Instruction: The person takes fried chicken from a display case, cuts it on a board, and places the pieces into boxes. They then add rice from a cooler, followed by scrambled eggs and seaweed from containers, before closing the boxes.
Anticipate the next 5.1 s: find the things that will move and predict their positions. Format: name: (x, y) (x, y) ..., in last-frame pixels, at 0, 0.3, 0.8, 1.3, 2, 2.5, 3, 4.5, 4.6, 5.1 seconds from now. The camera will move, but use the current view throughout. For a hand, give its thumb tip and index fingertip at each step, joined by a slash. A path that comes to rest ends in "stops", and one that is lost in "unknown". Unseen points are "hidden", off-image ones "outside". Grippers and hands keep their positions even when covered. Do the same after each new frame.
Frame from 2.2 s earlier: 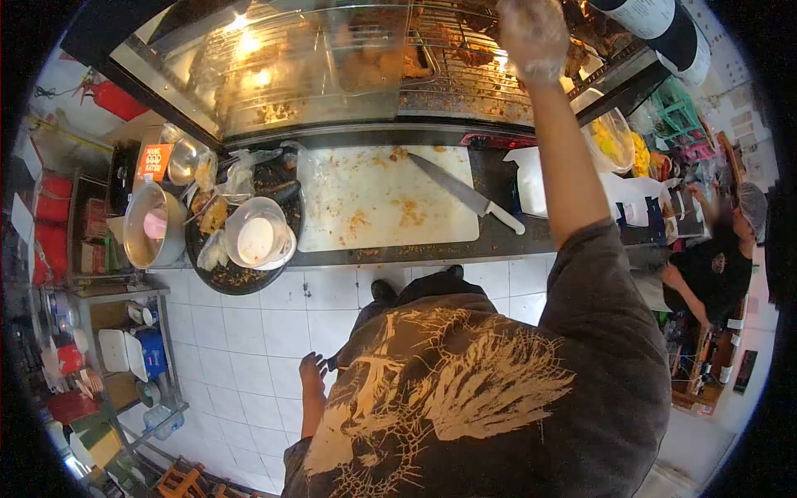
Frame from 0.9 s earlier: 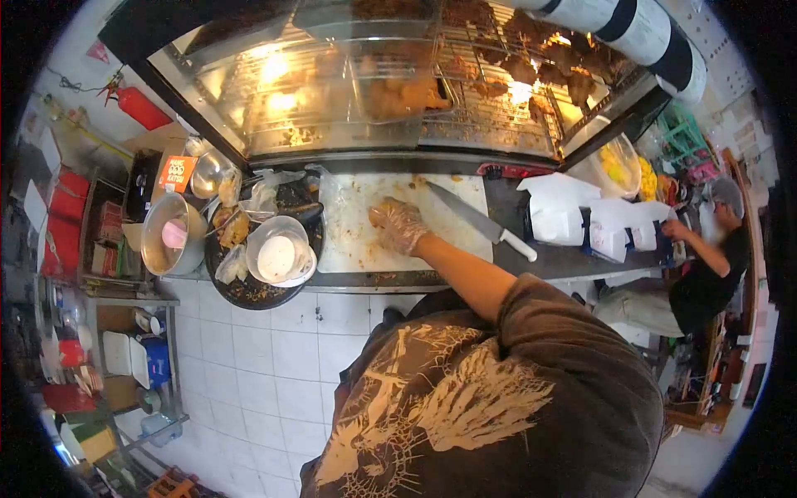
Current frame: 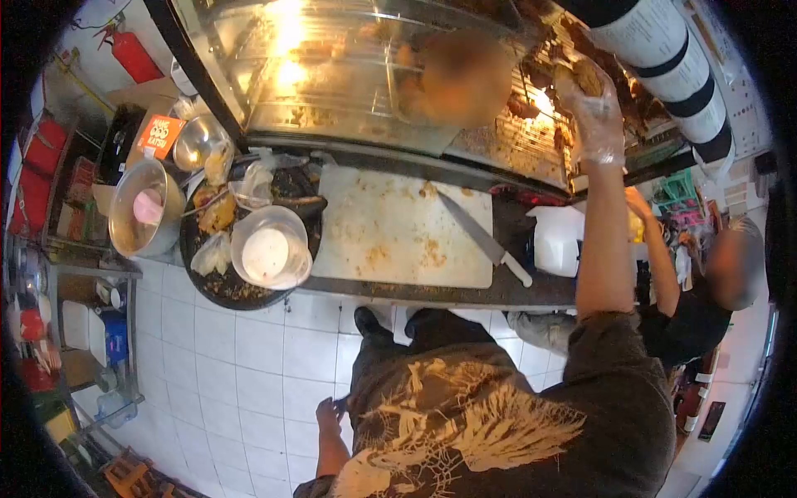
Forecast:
white-handled kitchen knife: (483, 239) (483, 239) (483, 239) (483, 239) (483, 239) (483, 239) (483, 239) (472, 260) (461, 264) (432, 257)
fried chicken cutlet: hidden hidden hidden hidden hidden (385, 230) (402, 242) stops
fried chicken cutlet: hidden hidden hidden hidden hidden (406, 214) (453, 200) stops
left hand: (330, 397)/(331, 393) (327, 396)/(326, 392) (356, 410)/(357, 407) (337, 396)/(339, 391) (325, 413)/(327, 409) (317, 398)/(319, 395) (334, 416)/(335, 414) (375, 231)/(375, 213) (358, 226)/(354, 213) (396, 221)/(420, 195)
right hand: (569, 85)/(569, 62) (546, 4)/outside outside (557, 17)/(556, 1) (560, 88)/(560, 60) (409, 225)/(406, 210) (424, 223)/(413, 200) (495, 289)/(492, 282) (485, 294)/(481, 286) (447, 284)/(447, 277)

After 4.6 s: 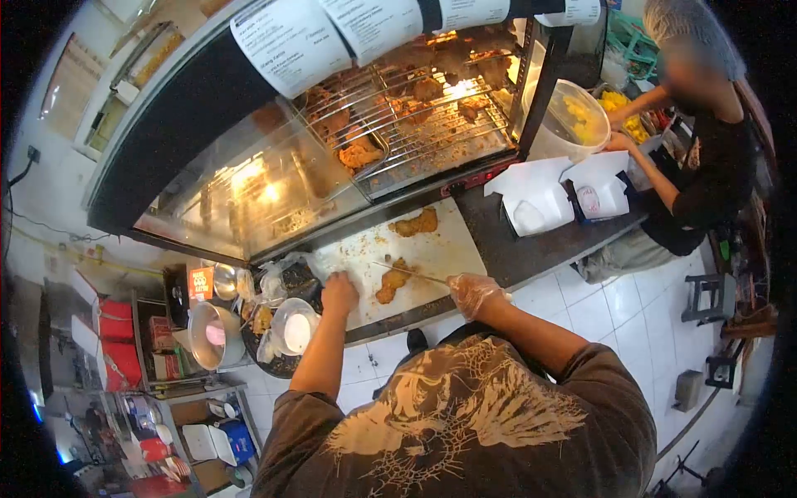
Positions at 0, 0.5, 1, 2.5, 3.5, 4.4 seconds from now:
white-handled kitchen knife: (427, 278) (408, 282) (414, 259) (407, 273) (407, 297) (449, 263)
left hand: (350, 284)/(345, 276) (364, 270)/(368, 243) (372, 281)/(373, 250) (366, 270)/(371, 248) (373, 286)/(376, 264) (343, 300)/(343, 267)
right hand: (460, 292)/(457, 286) (428, 298)/(430, 291) (442, 271)/(441, 265) (428, 292)/(426, 282) (424, 316)/(426, 307) (454, 300)/(455, 294)

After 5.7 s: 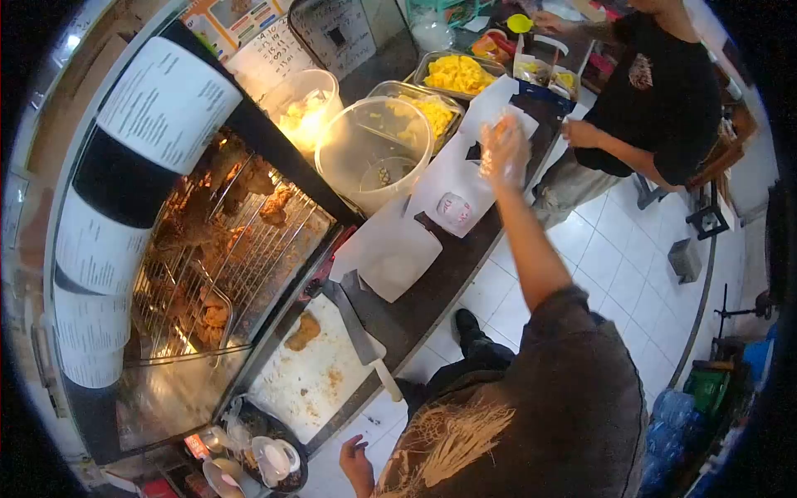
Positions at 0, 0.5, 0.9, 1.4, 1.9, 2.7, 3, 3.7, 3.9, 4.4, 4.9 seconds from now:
white-handled kitchen knife: (361, 339) (361, 339) (361, 339) (360, 348) (359, 358) (325, 368) (328, 363) (335, 369) (334, 366) (327, 372) (323, 383)
fried chicken cutlet: (303, 331) (303, 331) (310, 355) (321, 382) stops
left hand: (358, 452)/(358, 439) (384, 467)/(381, 457) (311, 458)/(306, 447) (427, 450)/(430, 440) (350, 441)/(353, 434) (308, 403)/(303, 389) (303, 388)/(291, 367) (310, 384)/(298, 367) (307, 378)/(296, 361) (304, 385)/(292, 368) (298, 396)/(286, 381)
right hand: (477, 132)/(500, 121) (342, 284)/(335, 265) (311, 365)/(302, 360) (378, 390)/(376, 380) (374, 389)/(382, 378) (357, 384)/(350, 373) (352, 378)/(350, 367) (356, 384)/(357, 377) (353, 380)/(352, 372) (346, 392)/(346, 383) (342, 401)/(341, 392)

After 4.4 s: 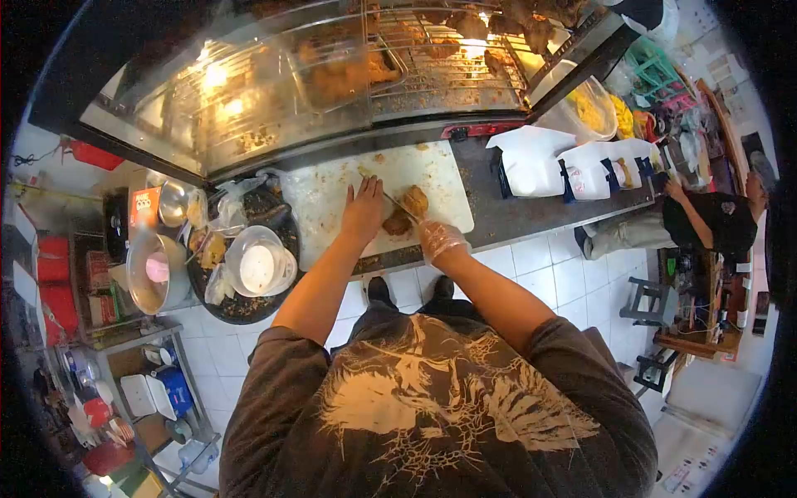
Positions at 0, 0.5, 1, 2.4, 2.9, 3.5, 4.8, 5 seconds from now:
white-handled kitchen knife: (405, 209) (395, 216) (401, 203) (450, 193) stops
fried chicken cutlet: (406, 210) (406, 210) (406, 210) (426, 176) (516, 188) (631, 201) (588, 178) (588, 178)
left hand: (376, 204)/(378, 180) (365, 209)/(367, 186) (356, 244)/(361, 210) (343, 374)/(339, 371) (363, 361)/(364, 362) (412, 383)/(410, 381) (426, 367)/(421, 359) (439, 378)/(437, 372)
right hand: (425, 237)/(425, 231) (419, 243)/(419, 234) (429, 237)/(428, 228) (408, 176)/(408, 180) (524, 163)/(510, 163) (654, 189)/(644, 185) (491, 315)/(491, 308) (493, 324)/(493, 321)

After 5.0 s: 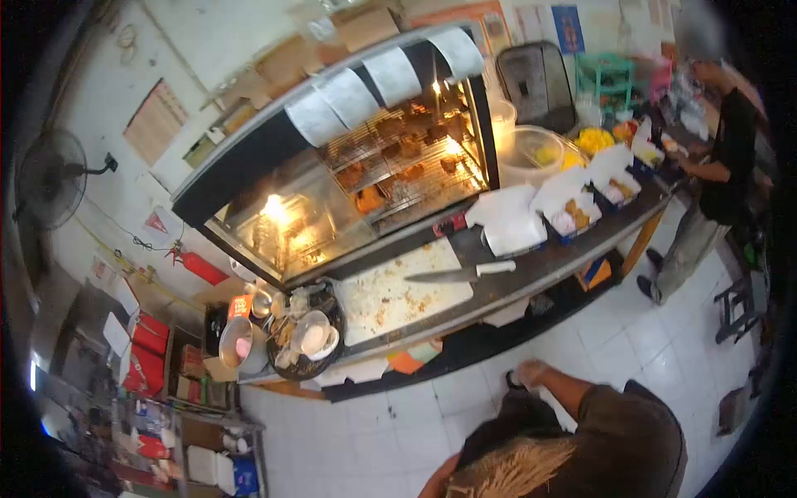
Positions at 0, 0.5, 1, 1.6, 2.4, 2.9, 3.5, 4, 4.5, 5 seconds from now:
white-handled kitchen knife: (461, 274) (461, 274) (461, 274) (461, 274) (459, 277) (459, 278) (491, 287) (432, 288) (438, 286) (443, 286)
fried chicken cutlet: hidden hidden hidden (379, 147) (406, 288) (406, 288) (416, 294) (425, 291) stops
left hand: (472, 443)/(475, 440) (474, 444)/(480, 448) (401, 453)/(400, 449) (437, 462)/(431, 463) (359, 438)/(362, 439) (384, 378)/(386, 384) (405, 301)/(398, 291) (387, 273)/(388, 257) (405, 274)/(416, 256) (404, 279)/(413, 257)
right hand: (526, 383)/(528, 382) (598, 450)/(600, 449) (482, 287)/(482, 271) (387, 155)/(386, 141) (463, 275)/(459, 270) (479, 277)/(481, 276) (502, 300)/(509, 297) (444, 300)/(446, 295) (442, 293)/(445, 289) (450, 296)/(451, 290)

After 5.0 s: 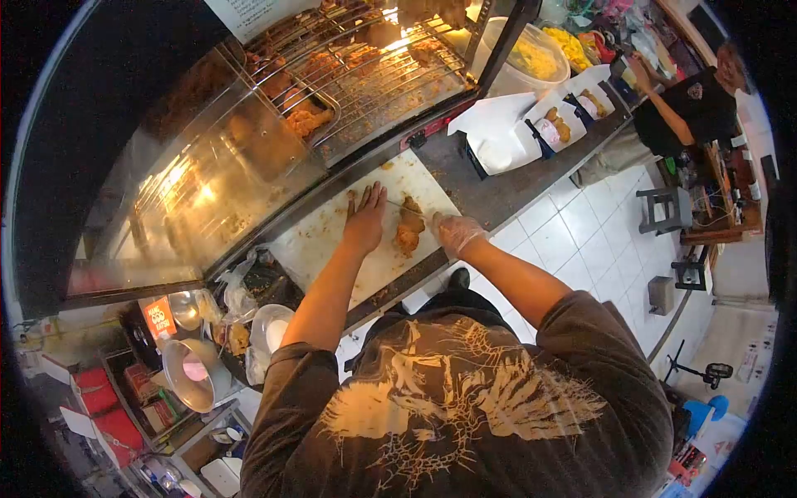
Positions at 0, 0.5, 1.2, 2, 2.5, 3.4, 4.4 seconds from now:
white-handled kitchen knife: (416, 213) (409, 225) (405, 217) (402, 238) (411, 236) (391, 237) (448, 203)
left hand: (373, 220)/(380, 188) (371, 221)/(378, 191) (363, 214)/(380, 191) (368, 224)/(384, 201) (374, 220)/(390, 200) (352, 232)/(363, 203) (326, 276)/(334, 244)
right hand: (443, 233)/(440, 224) (437, 249)/(437, 247) (427, 242)/(430, 241) (416, 268)/(419, 264) (425, 261)/(429, 257) (407, 263)/(411, 258) (450, 238)/(453, 234)

